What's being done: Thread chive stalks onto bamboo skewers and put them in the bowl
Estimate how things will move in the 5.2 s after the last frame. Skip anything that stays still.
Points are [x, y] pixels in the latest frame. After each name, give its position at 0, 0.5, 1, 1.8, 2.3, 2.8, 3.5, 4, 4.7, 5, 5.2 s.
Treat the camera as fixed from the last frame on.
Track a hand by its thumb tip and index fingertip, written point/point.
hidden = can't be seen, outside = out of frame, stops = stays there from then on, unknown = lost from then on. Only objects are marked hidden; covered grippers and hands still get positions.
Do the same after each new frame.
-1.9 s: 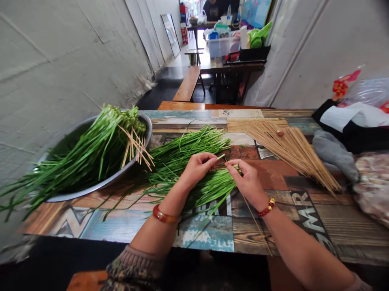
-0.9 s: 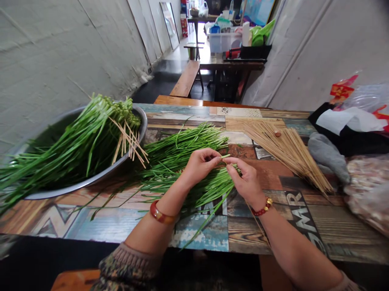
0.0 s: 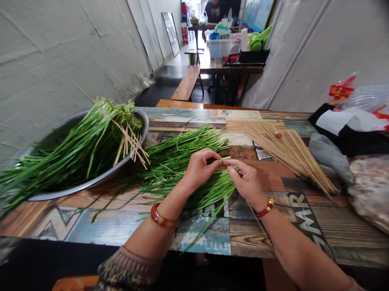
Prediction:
green chive stalk: hidden hidden hidden hidden hidden [206, 157] [211, 162] stops
left hand: [222, 161]/[222, 162] [223, 163]/[222, 165] [221, 161]/[223, 165] [207, 149]/[211, 149] [210, 157]/[211, 151] [210, 155]/[212, 156] [220, 160]/[221, 162] [221, 160]/[222, 167] stops
right hand: [229, 168]/[222, 163] [229, 167]/[224, 166] [230, 166]/[228, 156] [236, 160]/[229, 162] [232, 161]/[229, 164] [232, 162]/[229, 164] [231, 163]/[225, 162] [229, 165]/[222, 163] stops

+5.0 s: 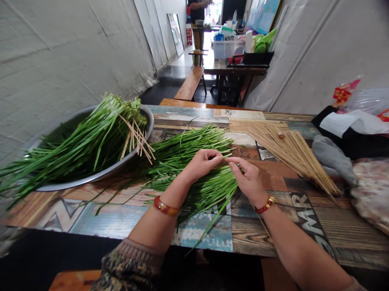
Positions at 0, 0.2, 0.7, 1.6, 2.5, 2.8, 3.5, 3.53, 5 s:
green chive stalk: hidden hidden hidden hidden hidden [212, 150] [217, 160] stops
left hand: [225, 158]/[224, 165] [225, 159]/[224, 166] [226, 161]/[224, 168] [228, 163]/[225, 170] [216, 154]/[220, 151] [217, 152]/[217, 155] [225, 158]/[226, 160] stops
right hand: [231, 164]/[225, 161] [231, 164]/[225, 161] [231, 164]/[226, 163] [232, 164]/[230, 159] [235, 160]/[230, 162] [235, 160]/[229, 161] [232, 163]/[228, 161] [232, 163]/[228, 161] [233, 163]/[234, 149]

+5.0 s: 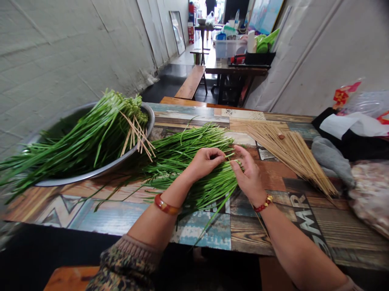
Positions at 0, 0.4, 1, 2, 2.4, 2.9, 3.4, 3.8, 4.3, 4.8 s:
green chive stalk: hidden hidden hidden hidden hidden hidden [217, 150] [216, 152] [216, 159] [217, 162]
left hand: [226, 158]/[227, 161] [226, 159]/[228, 162] [226, 163]/[228, 166] [213, 143]/[212, 143] [214, 146]/[216, 145] [217, 149]/[221, 149] [223, 152]/[223, 151] [223, 154]/[223, 152] [227, 158]/[227, 160] [226, 160]/[227, 162]
right hand: [233, 162]/[234, 148] [238, 160]/[231, 155] [238, 159]/[232, 161] [245, 153]/[230, 157] [251, 151]/[230, 157] [230, 160]/[227, 164] [231, 158]/[227, 164] [233, 159]/[229, 164] [233, 162]/[229, 164] [232, 163]/[228, 163]

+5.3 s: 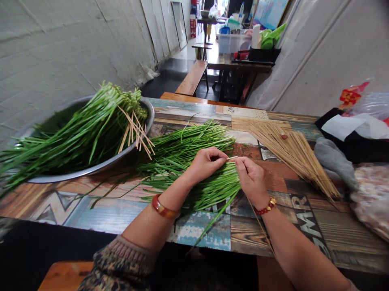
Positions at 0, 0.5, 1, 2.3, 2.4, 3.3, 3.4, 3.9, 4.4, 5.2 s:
bamboo skewer with threaded chives: [221, 182] [221, 181] [221, 181] [221, 182] [221, 182] [220, 171] [213, 163] [188, 163] [115, 217] [139, 240]
left hand: [226, 160]/[229, 161] [226, 160]/[228, 162] [226, 160]/[228, 162] [226, 160]/[228, 162] [226, 160]/[227, 163] [230, 155]/[220, 160] [226, 146]/[215, 151] [177, 118]/[188, 104] unknown
right hand: [237, 162]/[229, 164] [237, 161]/[229, 163] [238, 162]/[228, 162] [237, 162]/[232, 157] [237, 162]/[232, 158] [253, 153]/[236, 149] [253, 154]/[235, 151] [252, 127]/[231, 130] [191, 174]/[179, 168] [200, 193]/[201, 191]

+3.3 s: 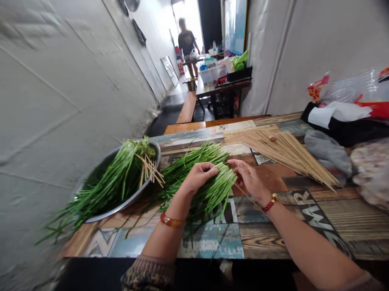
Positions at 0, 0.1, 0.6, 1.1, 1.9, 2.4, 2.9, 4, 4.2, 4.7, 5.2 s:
bamboo skewer with threaded chives: [218, 185] [210, 179] [186, 179] [161, 205] [172, 218] [170, 221] [170, 224] [177, 233] stops
left hand: [221, 170]/[217, 175] [214, 165]/[209, 169] [167, 166]/[174, 153] [127, 203]/[153, 192] [133, 210]/[159, 200] [138, 207]/[161, 202] [157, 222]/[172, 200] [174, 232]/[179, 214] [152, 227]/[171, 205] [163, 221]/[175, 207] [153, 216]/[163, 209]
right hand: [240, 165]/[228, 163] [238, 166]/[227, 165] [211, 156]/[204, 158] [174, 192]/[173, 190] [183, 201]/[189, 201] [180, 214]/[188, 211] [188, 223]/[195, 220] [197, 232]/[201, 236] [197, 236]/[204, 236] [200, 231]/[207, 236] [200, 231]/[204, 231]

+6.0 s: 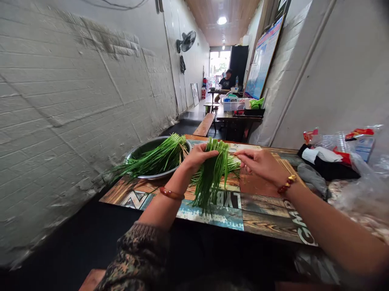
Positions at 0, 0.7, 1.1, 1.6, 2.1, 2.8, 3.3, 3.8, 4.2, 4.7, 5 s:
bamboo skewer with threaded chives: [213, 166] [216, 127] [132, 121] [159, 153] [158, 156] [167, 143] stops
left hand: [222, 154]/[222, 151] [205, 181]/[204, 174] [204, 192]/[207, 187] [183, 172]/[187, 169] [182, 152]/[171, 141] [172, 158]/[168, 140] unknown
right hand: [239, 157]/[233, 159] [248, 123]/[244, 124] [169, 120]/[166, 121] [181, 149]/[180, 149] [185, 152]/[182, 149] [228, 175]/[226, 171] [230, 176]/[227, 174] [231, 178]/[228, 175] [226, 181]/[223, 183] [226, 181]/[223, 183] [235, 168]/[230, 169]

